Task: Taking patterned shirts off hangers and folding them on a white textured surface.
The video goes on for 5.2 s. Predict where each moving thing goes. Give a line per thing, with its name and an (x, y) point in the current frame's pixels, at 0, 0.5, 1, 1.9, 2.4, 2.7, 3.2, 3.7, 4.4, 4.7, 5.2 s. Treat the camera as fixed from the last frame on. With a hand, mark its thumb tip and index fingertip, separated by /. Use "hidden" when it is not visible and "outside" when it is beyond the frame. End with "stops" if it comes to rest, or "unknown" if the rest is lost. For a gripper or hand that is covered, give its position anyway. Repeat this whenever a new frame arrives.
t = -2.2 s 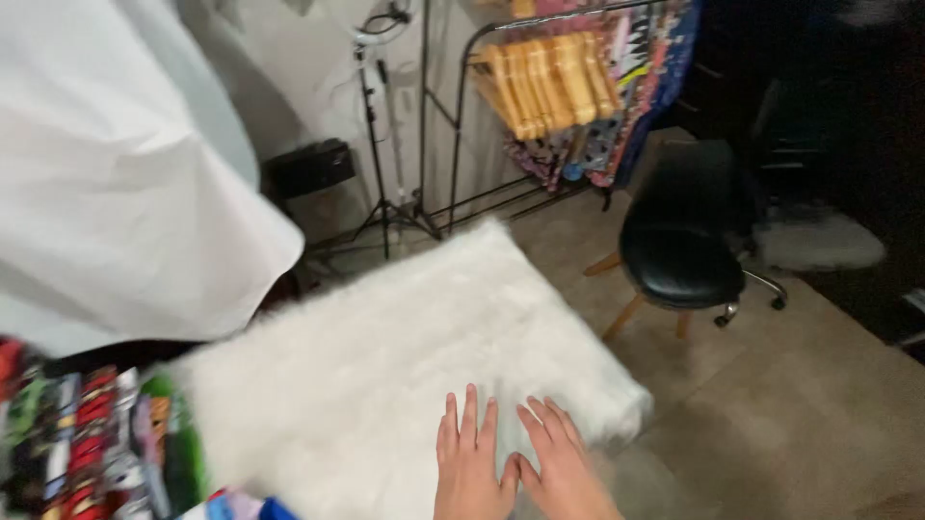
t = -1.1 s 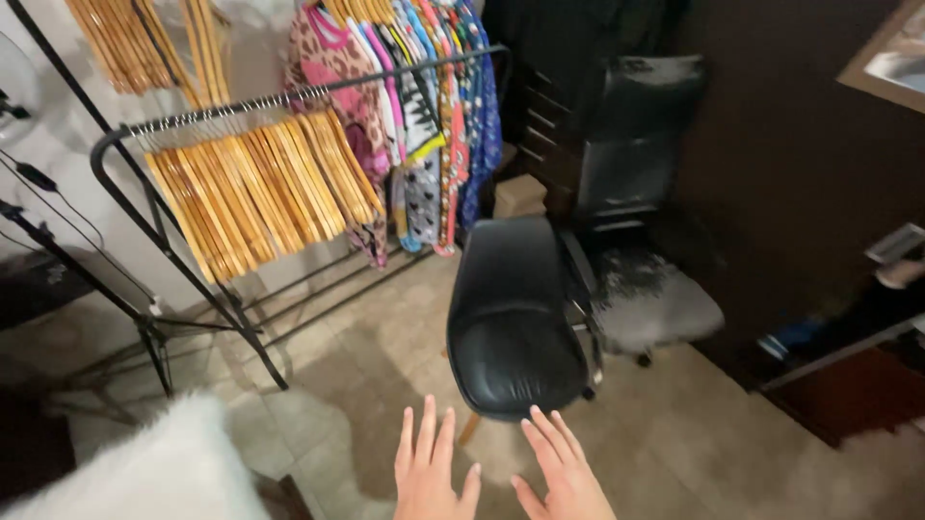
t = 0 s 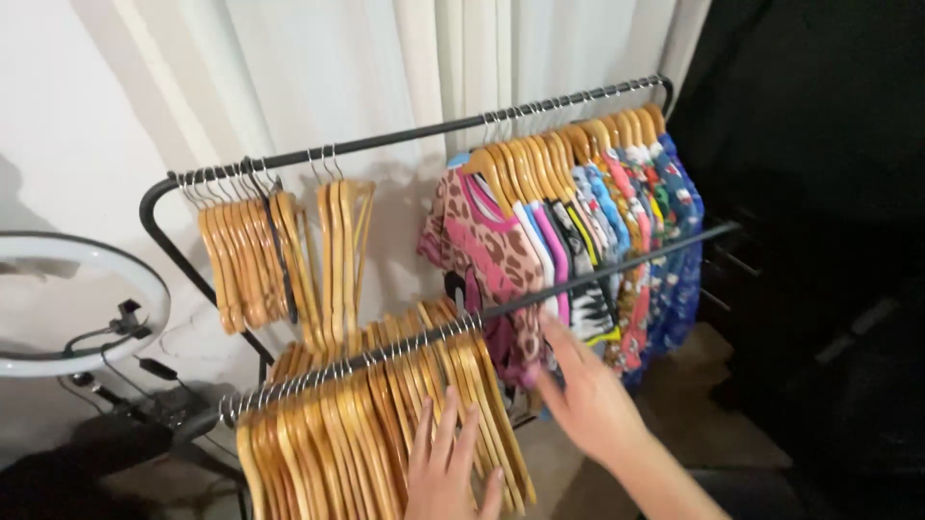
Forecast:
pink leopard-print Minnie shirt: (491, 267) (482, 253) (505, 320) (526, 406) (605, 481) outside outside outside outside outside outside
wooden hanger: (484, 166) (480, 162) (451, 207) (535, 321) (615, 394) (808, 511) (704, 401) (576, 436) (604, 311) (433, 227) (381, 190)
left hand: (495, 467)/(471, 409) (495, 359)/(474, 314) (474, 222)/(470, 226) (514, 295)/(500, 298) (537, 399)/(537, 371) (616, 469)/(609, 411) (531, 454)/(537, 443) (401, 477)/(402, 485) (467, 484)/(482, 504) (419, 465)/(440, 479) (388, 503)/outside
right hand: (536, 369)/(548, 314) (487, 219)/(497, 198) (493, 263)/(489, 245) (533, 375)/(539, 372) (637, 452)/(653, 462) outside (706, 437)/(739, 347) (598, 447)/(608, 393) (642, 334)/(697, 302) (471, 261)/(455, 201) (407, 221)/(402, 180)

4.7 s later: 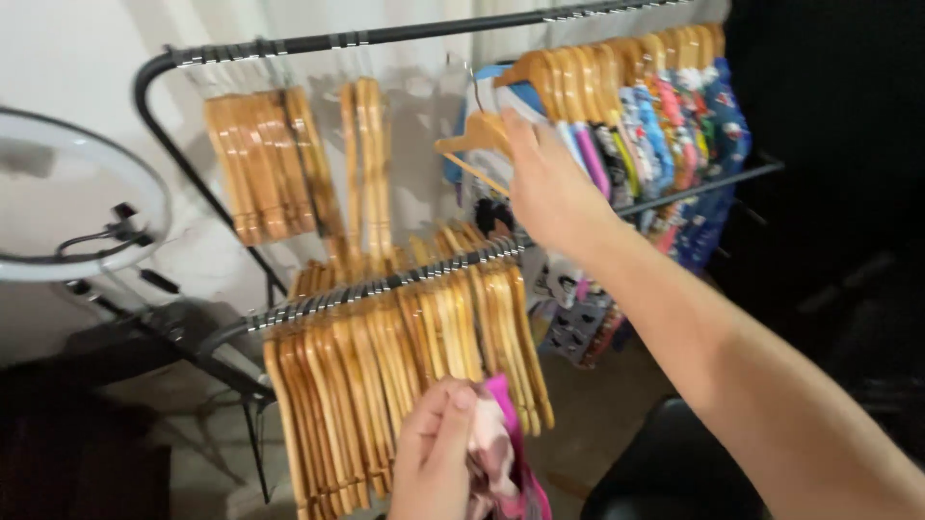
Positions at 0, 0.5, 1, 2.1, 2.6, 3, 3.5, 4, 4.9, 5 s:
pink leopard-print Minnie shirt: (499, 462) (444, 452) (437, 474) outside hidden hidden hidden outside outside outside
wooden hanger: (488, 137) (406, 98) (353, 128) hidden hidden hidden hidden hidden hidden hidden
left hand: (462, 393)/(484, 407) (424, 427)/(440, 446) (411, 436)/(431, 442) unknown
right hand: (521, 182)/(510, 110) (431, 138)/(428, 89) (479, 429)/(478, 418) outside unknown

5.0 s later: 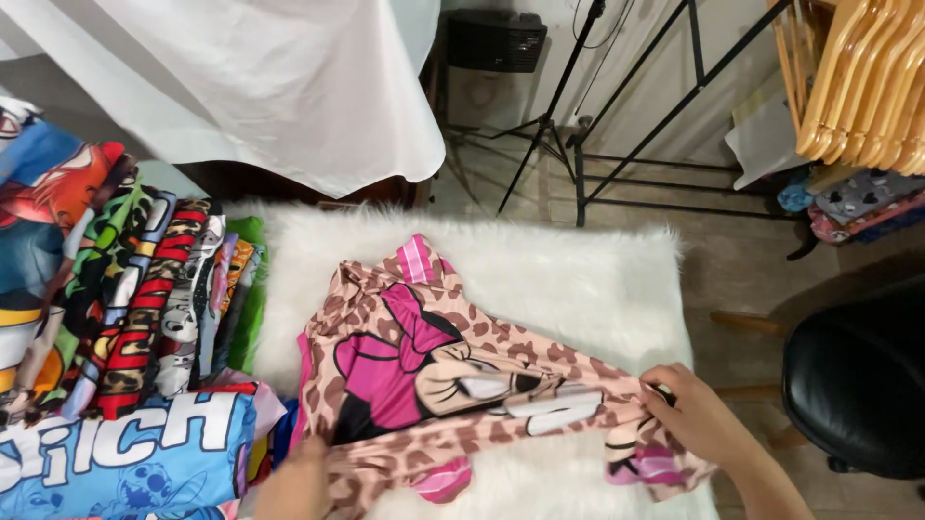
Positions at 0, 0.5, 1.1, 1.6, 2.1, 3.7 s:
pink leopard-print Minnie shirt: (455, 387) (462, 385) (487, 372) (472, 327) (463, 358) (491, 388)
left hand: (328, 469)/(325, 444) (450, 342)/(486, 309) (353, 298)/(375, 281) (312, 229)/(316, 207) (322, 364)/(336, 332) (344, 476)/(319, 460)
right hand: (646, 392)/(643, 382) (627, 384)/(620, 383) (711, 311)/(702, 306) (707, 262)/(713, 251) (688, 342)/(681, 328) (712, 459)/(700, 457)

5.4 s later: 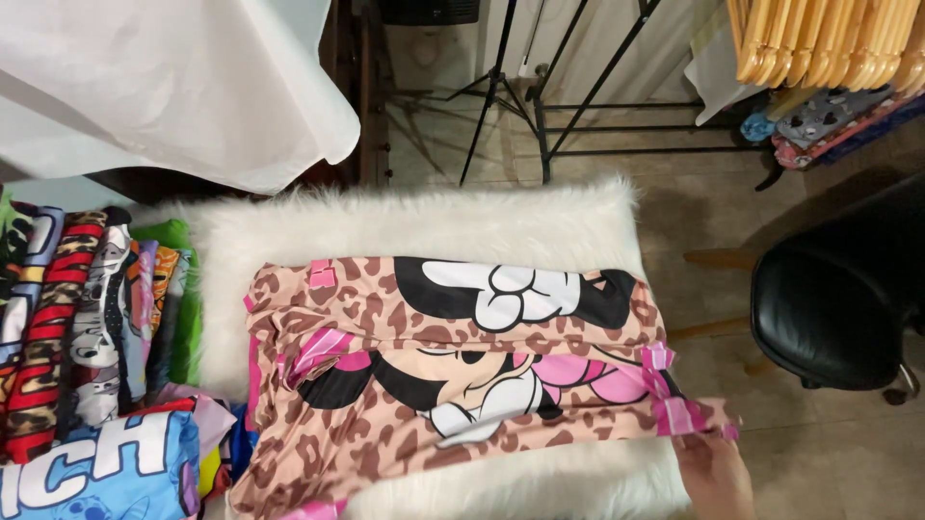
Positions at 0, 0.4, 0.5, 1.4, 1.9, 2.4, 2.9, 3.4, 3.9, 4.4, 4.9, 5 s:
pink leopard-print Minnie shirt: (455, 368) (457, 370) (451, 354) (446, 349) (481, 339) (430, 345) (420, 334) (426, 333) (429, 331) (518, 326) stops
right hand: (707, 436)/(703, 420) (723, 398)/(715, 387) (722, 369)/(713, 360) (633, 337)/(632, 327) (692, 323)/(704, 300) (512, 366)/(520, 332) (431, 392)/(432, 346) (331, 345)/(326, 317) (348, 288)/(341, 289) (582, 252)/(583, 246) (554, 279)/(565, 281) (574, 264)/(575, 265)

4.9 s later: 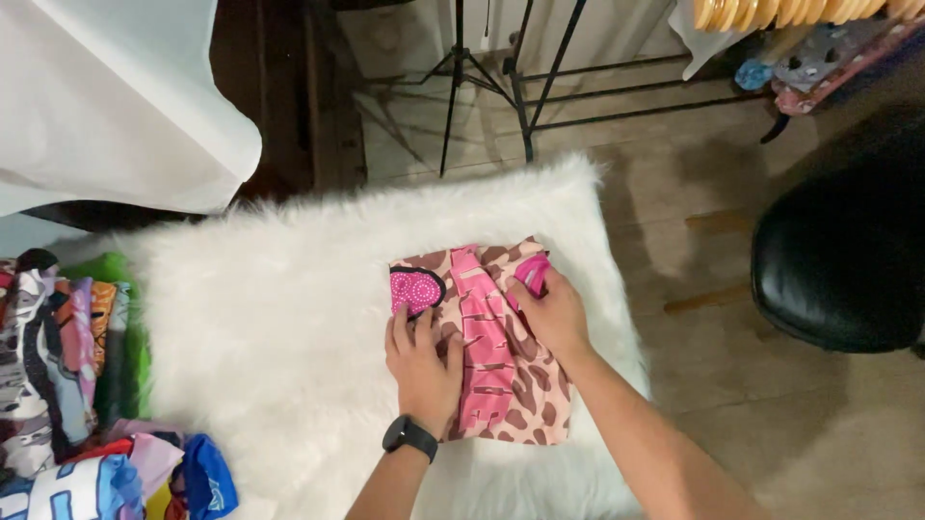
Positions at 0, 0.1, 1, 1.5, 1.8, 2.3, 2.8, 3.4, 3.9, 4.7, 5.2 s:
pink leopard-print Minnie shirt: (480, 344) (481, 342) (460, 333) (421, 368) (420, 370) (418, 393) (425, 390) (422, 359) (406, 295) (432, 303) (421, 305)
left hand: (460, 343)/(441, 318) (456, 345)/(427, 315) (401, 354)/(412, 338) (373, 465)/(378, 467) (327, 332)/(307, 332) (308, 410)/(276, 368) (317, 361)/(320, 350) (372, 342)/(385, 339) (326, 366)/(332, 317) (352, 285)/(345, 304) (415, 310)/(401, 276)
right hand: (513, 284)/(528, 283) (535, 265)/(539, 264) (493, 386)/(459, 373) (483, 354)/(491, 328) (468, 314)/(480, 285) (527, 380)/(528, 339) (514, 347)/(512, 340) (454, 341)/(455, 320) (496, 330)/(492, 280) (498, 285)/(504, 286) (428, 316)/(426, 276)

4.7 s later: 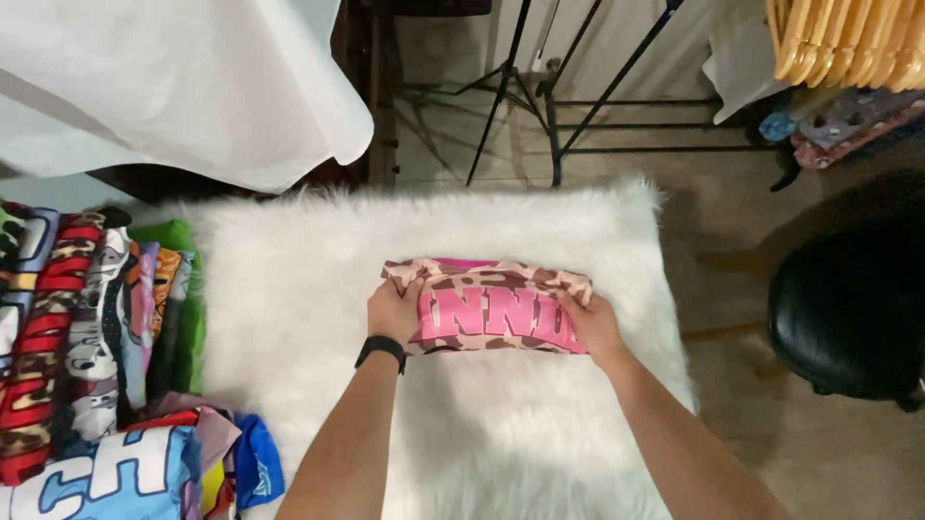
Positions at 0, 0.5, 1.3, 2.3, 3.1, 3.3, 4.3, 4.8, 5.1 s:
pink leopard-print Minnie shirt: (491, 306) (486, 309) (491, 304) (175, 430) (181, 438) (180, 435) (104, 406) (104, 406) hidden
left hand: (419, 280)/(407, 298) (483, 311)/(472, 276) (451, 316)/(449, 315) outside outside outside outside outside outside/(842, 487)
right hand: (560, 295)/(562, 297) (499, 318)/(501, 278) (557, 331)/(556, 333) (142, 479)/(163, 437) outside/(60, 445) outside/(55, 468) unknown

